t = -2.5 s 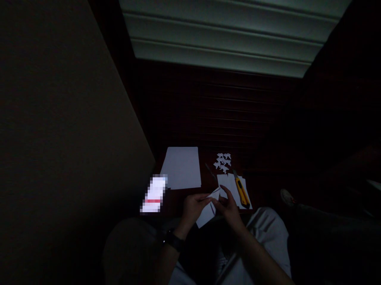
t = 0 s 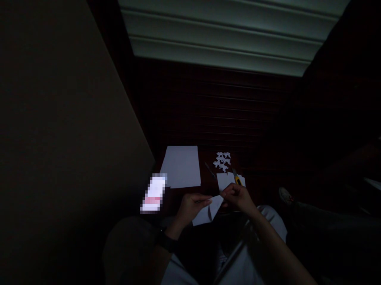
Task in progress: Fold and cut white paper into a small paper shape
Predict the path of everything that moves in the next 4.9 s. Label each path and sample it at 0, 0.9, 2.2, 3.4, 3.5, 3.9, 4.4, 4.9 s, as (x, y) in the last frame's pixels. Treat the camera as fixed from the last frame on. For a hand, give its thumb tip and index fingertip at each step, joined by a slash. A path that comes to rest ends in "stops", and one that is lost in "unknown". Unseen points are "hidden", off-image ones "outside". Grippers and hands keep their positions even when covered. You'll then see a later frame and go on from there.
folded white paper: (207, 211) (209, 205) (210, 198) (211, 200) (210, 200) (208, 197) (210, 201) (211, 203)
left hand: (210, 202)/(211, 198) (209, 195)/(210, 191) (209, 186)/(210, 181) (207, 187)/(210, 180) (207, 187)/(209, 181) (205, 186)/(207, 180) (206, 188)/(209, 182) (209, 188)/(211, 183)
right hand: (224, 194)/(225, 194) (220, 185)/(220, 189) (215, 173)/(216, 176) (214, 176)/(215, 182) (213, 176)/(214, 182) (213, 186)/(215, 191) (214, 184)/(213, 188) (214, 182)/(216, 186)

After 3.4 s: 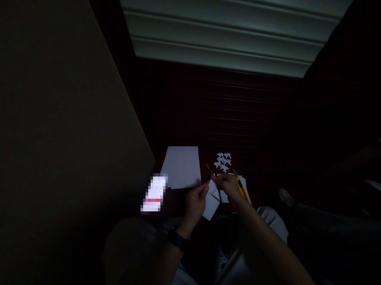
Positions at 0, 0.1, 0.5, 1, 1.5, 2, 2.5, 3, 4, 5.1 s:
folded white paper: (211, 201) (211, 201) (209, 198) (211, 202) (212, 204) (213, 206) (210, 202) (209, 202) (208, 201) (222, 209)
left hand: (208, 188)/(211, 181) (207, 187)/(210, 182) (206, 187)/(208, 181) (206, 189)/(210, 183) (210, 189)/(211, 184) (211, 191)/(214, 185) (206, 188)/(208, 182) (205, 187)/(206, 181) (206, 187)/(206, 182) (213, 199)/(214, 199)
right hand: (214, 177)/(216, 183) (214, 177)/(215, 183) (214, 187)/(216, 192) (215, 184)/(214, 188) (215, 183)/(216, 187) (217, 177)/(218, 181) (214, 188)/(216, 194) (215, 194)/(217, 200) (215, 198)/(221, 202) (220, 198)/(219, 200)

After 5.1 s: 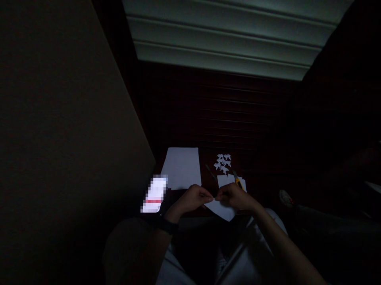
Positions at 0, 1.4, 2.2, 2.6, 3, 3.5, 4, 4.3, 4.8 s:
folded white paper: (221, 210) (224, 211) (223, 210) (221, 204) (217, 202) (211, 209) (208, 210) stops
left hand: (212, 199)/(213, 200) (209, 193)/(210, 198) (205, 188)/(208, 189) (201, 184)/(206, 183) (212, 193)/(213, 192) (212, 199)/(213, 199) (210, 196)/(211, 198) (211, 201)/(212, 197) (208, 199)/(211, 196)
right hand: (219, 198)/(219, 201) (225, 196)/(225, 200) (224, 204)/(218, 193) (221, 191)/(218, 190) (221, 189)/(218, 190) (223, 196)/(220, 192) (227, 200)/(220, 195) (226, 200)/(222, 197) (226, 199)/(224, 200)

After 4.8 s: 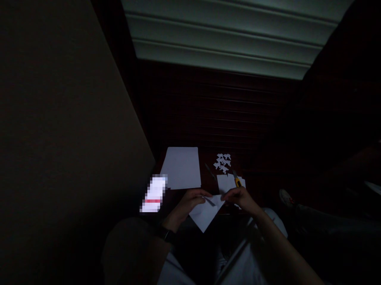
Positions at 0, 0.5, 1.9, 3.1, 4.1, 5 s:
folded white paper: (206, 212) (209, 214) (214, 201) stops
left hand: (207, 199)/(211, 196) (217, 206)/(214, 203) (216, 192)/(217, 186) (215, 193)/(216, 189) (213, 194)/(215, 191) (210, 195)/(214, 191)
right hand: (226, 199)/(223, 199) (222, 195)/(218, 190) (222, 185)/(228, 190) (221, 192)/(222, 191) (223, 187)/(225, 189) (222, 187)/(222, 186)

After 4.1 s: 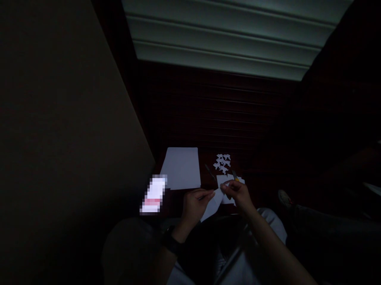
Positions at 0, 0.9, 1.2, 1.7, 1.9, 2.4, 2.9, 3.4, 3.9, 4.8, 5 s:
left hand: (213, 194)/(215, 192) (210, 195)/(214, 192) (208, 198)/(215, 195) (206, 199)/(214, 196) (208, 197)/(214, 195) (213, 198)/(219, 192) (216, 198)/(219, 188) (212, 193)/(216, 188) stops
right hand: (223, 187)/(225, 190) (222, 188)/(222, 187) (224, 191)/(223, 189) (224, 193)/(224, 193) (224, 191)/(225, 192) (224, 191)/(226, 191) (223, 188)/(224, 188) (220, 189)/(220, 184) (219, 189)/(216, 188) (215, 184)/(215, 187) (216, 183)/(217, 189)

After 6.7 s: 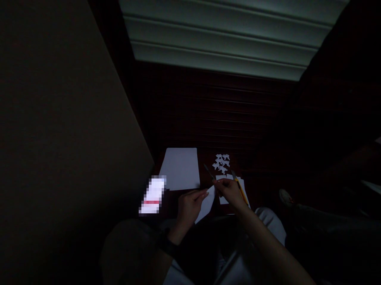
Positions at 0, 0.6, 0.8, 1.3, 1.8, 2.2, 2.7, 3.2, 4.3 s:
folded white paper: (206, 204) (204, 206) (204, 207) (205, 208) (203, 206) (202, 206) (202, 205) (204, 209) (205, 217)
left hand: (207, 194)/(209, 191) (204, 193)/(205, 190) (204, 193)/(205, 190) (204, 194)/(205, 191) (201, 193)/(202, 190) (202, 193)/(202, 190) (201, 192)/(202, 189) (205, 195)/(205, 193) (207, 201)/(208, 201)
right hand: (215, 180)/(218, 188) (211, 187)/(216, 193) (210, 189)/(215, 196) (212, 187)/(214, 193) (208, 199)/(214, 204) (208, 202)/(213, 209) (209, 202)/(214, 212) (211, 197)/(216, 204) (223, 185)/(218, 194)

